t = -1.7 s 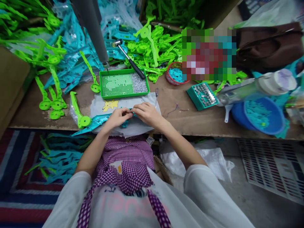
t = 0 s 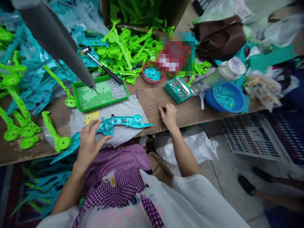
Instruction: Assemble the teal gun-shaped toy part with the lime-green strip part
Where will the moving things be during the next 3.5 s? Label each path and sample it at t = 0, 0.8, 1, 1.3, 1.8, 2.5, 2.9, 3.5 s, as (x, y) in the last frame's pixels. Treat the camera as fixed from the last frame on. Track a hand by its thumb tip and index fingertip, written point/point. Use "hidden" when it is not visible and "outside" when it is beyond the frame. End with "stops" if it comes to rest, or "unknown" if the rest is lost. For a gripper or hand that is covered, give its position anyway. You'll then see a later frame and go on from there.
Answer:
thin red wire: (153, 108) (122, 130) (118, 127) (121, 126) (122, 126) stops
lime-green strip with round end: hidden (131, 75) (135, 75) (136, 87) (146, 101) (139, 104) (139, 105) (141, 106)
left hand: (112, 136)/(103, 119) (112, 137)/(117, 134) (106, 138)/(110, 135) (111, 132)/(114, 131) (107, 131)/(109, 130) (112, 122)/(113, 122) stops
right hand: (159, 107)/(158, 110) (126, 75)/(124, 74) (137, 72)/(135, 73) (153, 88)/(149, 84) (143, 113)/(142, 105) (139, 123)/(136, 114) (139, 122)/(136, 115) (131, 71)/(130, 68)

